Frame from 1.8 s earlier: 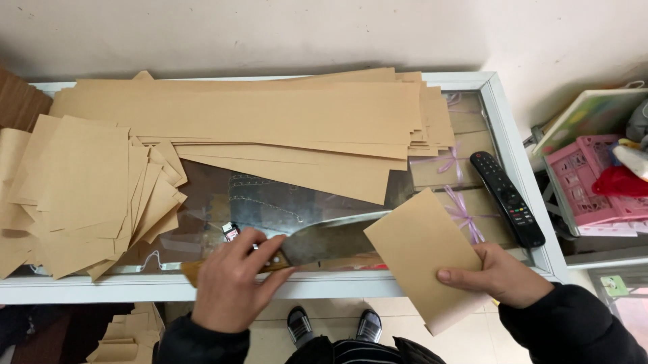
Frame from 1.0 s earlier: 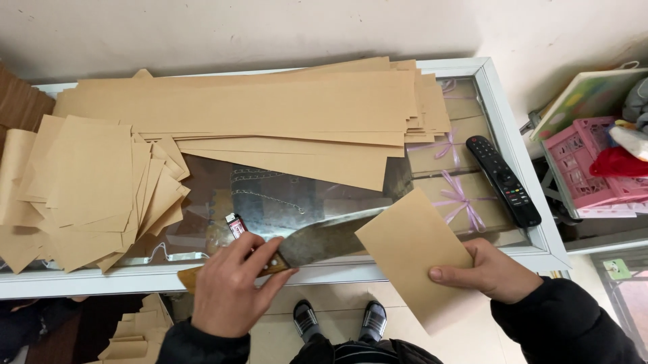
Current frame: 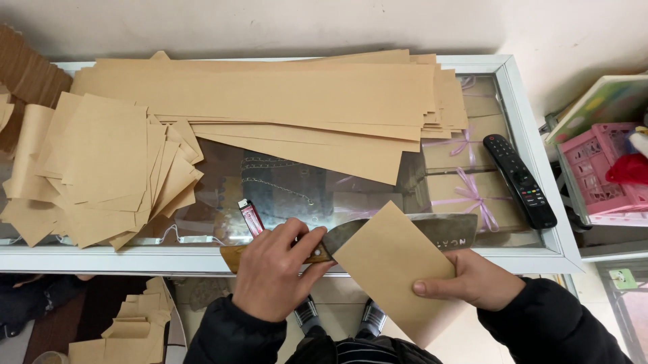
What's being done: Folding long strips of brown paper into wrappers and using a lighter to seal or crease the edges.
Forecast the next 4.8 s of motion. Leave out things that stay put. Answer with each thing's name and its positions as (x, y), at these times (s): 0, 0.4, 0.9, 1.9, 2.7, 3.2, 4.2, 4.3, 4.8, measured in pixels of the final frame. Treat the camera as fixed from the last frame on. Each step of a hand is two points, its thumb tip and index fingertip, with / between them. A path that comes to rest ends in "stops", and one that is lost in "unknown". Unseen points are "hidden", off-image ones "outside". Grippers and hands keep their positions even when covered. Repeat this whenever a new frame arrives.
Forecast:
cleaver knife with wooden handle: (342, 238) (316, 243) (310, 241) (267, 207) (202, 190) (198, 195) stops
brown paper sheet: (400, 271) (415, 270) (416, 267) (423, 224) (340, 147) (324, 184) (358, 192) (368, 196) (369, 204)
left hand: (330, 262)/(318, 232) (303, 267)/(289, 238) (297, 264)/(283, 233) (261, 236)/(235, 215) (202, 211)/(178, 194) (308, 200)/(303, 182) (290, 193)/(287, 160) (330, 216)/(344, 181) (393, 239)/(386, 205)
right hand: (417, 289)/(403, 281) (430, 288)/(418, 285) (432, 287)/(419, 282) (434, 231)/(418, 215) (364, 144)/(354, 132) (348, 169)/(335, 159) (415, 200)/(416, 207) (412, 198)/(415, 205) (417, 194)/(409, 205)

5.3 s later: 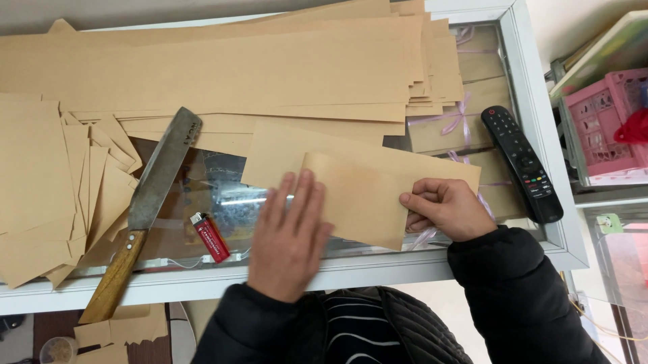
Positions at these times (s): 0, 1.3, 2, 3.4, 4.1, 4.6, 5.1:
red lighter: (210, 238) (210, 238) (210, 238) (210, 238) (253, 197) (283, 175) (288, 151)
brown paper sheet: (352, 202) (352, 206) (352, 206) (343, 192) stops
left hand: (336, 228)/(323, 185) (310, 222)/(310, 187) (309, 222)/(311, 188) (277, 210)/(270, 181) (267, 206)/(257, 187) (290, 182)/(289, 171) (293, 164)/(291, 155)
right hand: (401, 197)/(407, 204) (404, 200)/(406, 203) (403, 199)/(406, 203) (315, 214)/(313, 193) (304, 226)/(303, 196) stops

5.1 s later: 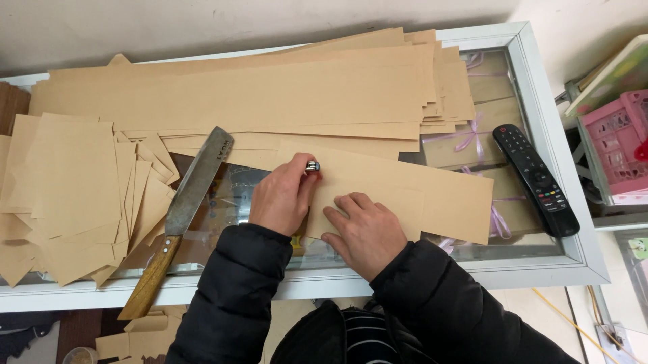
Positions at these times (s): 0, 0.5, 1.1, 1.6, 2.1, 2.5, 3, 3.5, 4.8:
red lighter: (312, 168) (307, 191) (295, 221) (283, 235) (271, 249) (238, 260) (195, 288) stops
brown paper sheet: (364, 208) (365, 209) (369, 209) (367, 209) (367, 211) (357, 212) (360, 211) (361, 229) (420, 196)
left hand: (316, 180)/(314, 172) (313, 198)/(312, 187) (305, 222)/(307, 216) (303, 233)/(307, 224) (300, 241)/(304, 227) (267, 246)/(256, 209) (320, 227)/(298, 204) (314, 228)/(312, 229) (197, 254)/(167, 227)
right hand: (326, 236)/(327, 213) (326, 236)/(326, 212) (327, 237)/(326, 213) (327, 237)/(327, 213) (328, 237)/(329, 213) (371, 217)/(375, 178) (371, 231)/(384, 187) (373, 232)/(381, 171) (431, 208)/(424, 214)

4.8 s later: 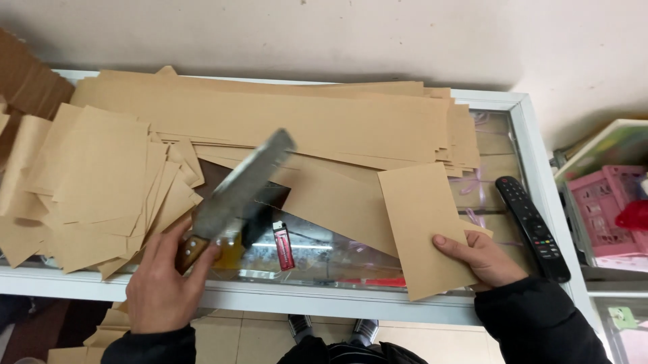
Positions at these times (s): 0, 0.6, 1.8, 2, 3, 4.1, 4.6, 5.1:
cleaver knife with wooden handle: (213, 217) (279, 239) (333, 228) (331, 228) (317, 237) (336, 241) (322, 243) (303, 248)
brown paper sheet: (427, 229) (434, 232) (398, 243) (401, 247) (418, 247) (407, 257) (421, 254) (426, 261)
left hand: (216, 253)/(192, 224) (269, 267)/(252, 245) (326, 251)/(307, 234) (324, 250)/(305, 230) (304, 265)/(285, 238) (329, 264)/(311, 239) (312, 268)/(293, 241) (292, 271)/(277, 242)
right hand: (438, 240)/(429, 246) (446, 243)/(432, 242) (412, 257)/(402, 259) (415, 260)/(404, 262) (435, 258)/(426, 262) (423, 266)/(413, 271) (434, 264)/(428, 270) (438, 269)/(429, 273)

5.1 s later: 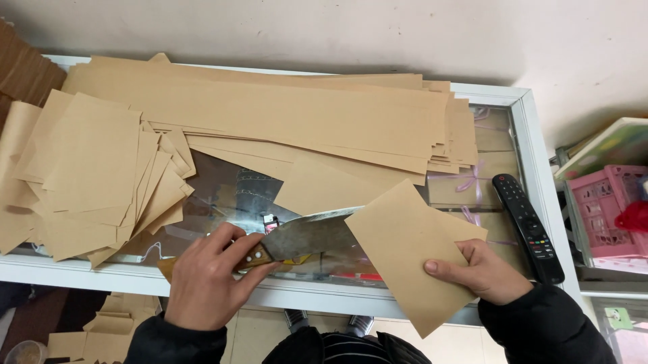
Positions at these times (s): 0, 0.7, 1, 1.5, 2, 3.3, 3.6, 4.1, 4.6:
cleaver knife with wooden handle: (289, 241) (291, 242) (318, 239) (309, 242) (285, 245) (292, 244) (271, 247) (211, 207) (206, 207)
brown paper sheet: (415, 257) (415, 261) (393, 265) (400, 267) (415, 272) (407, 287) (398, 282) (379, 232) (314, 215)
left hand: (278, 264)/(263, 234) (282, 267)/(266, 239) (315, 262)/(299, 237) (296, 268)/(281, 239) (278, 268)/(260, 240) (280, 268)/(267, 237) (258, 272)/(241, 242) (209, 241)/(189, 218) (232, 260)/(205, 211)
right hand: (427, 265)/(418, 268) (427, 270)/(415, 270) (408, 276)/(399, 279) (414, 276)/(403, 278) (427, 279)/(415, 279) (423, 292)/(412, 293) (414, 290)/(402, 290) (391, 247)/(379, 254) (308, 230)/(307, 228)

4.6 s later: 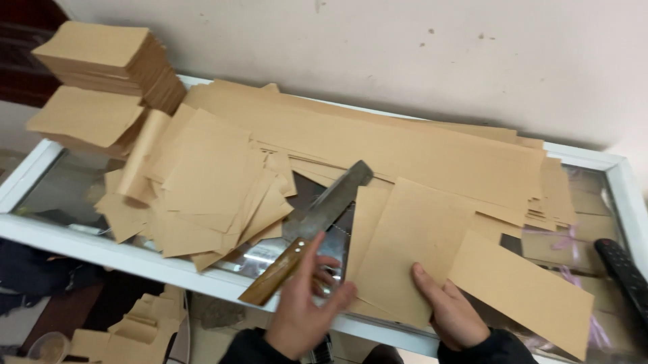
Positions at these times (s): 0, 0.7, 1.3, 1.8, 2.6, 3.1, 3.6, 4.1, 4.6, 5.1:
brown paper sheet: (410, 253) (216, 182) stops
brown paper strip: (518, 291) (518, 291) (518, 291) outside outside outside (611, 258) outside outside (636, 239)
left hand: (348, 284)/(319, 232) (193, 231)/(155, 208) (375, 307)/(370, 280) (400, 253)/(377, 221) (436, 240)/(386, 211) (425, 239)/(411, 222) (337, 221)/(326, 218) (455, 305)/(480, 266) (512, 337)/(483, 274) (425, 284)/(428, 250)
right hand: (419, 266)/(404, 264) (425, 279)/(404, 263) (491, 302)/(514, 253) (484, 306)/(505, 263) (482, 305)/(506, 257) (498, 301)/(524, 249) (516, 298)/(512, 303) (497, 288)/(490, 294) (492, 285)/(503, 301) (495, 290)/(494, 301)

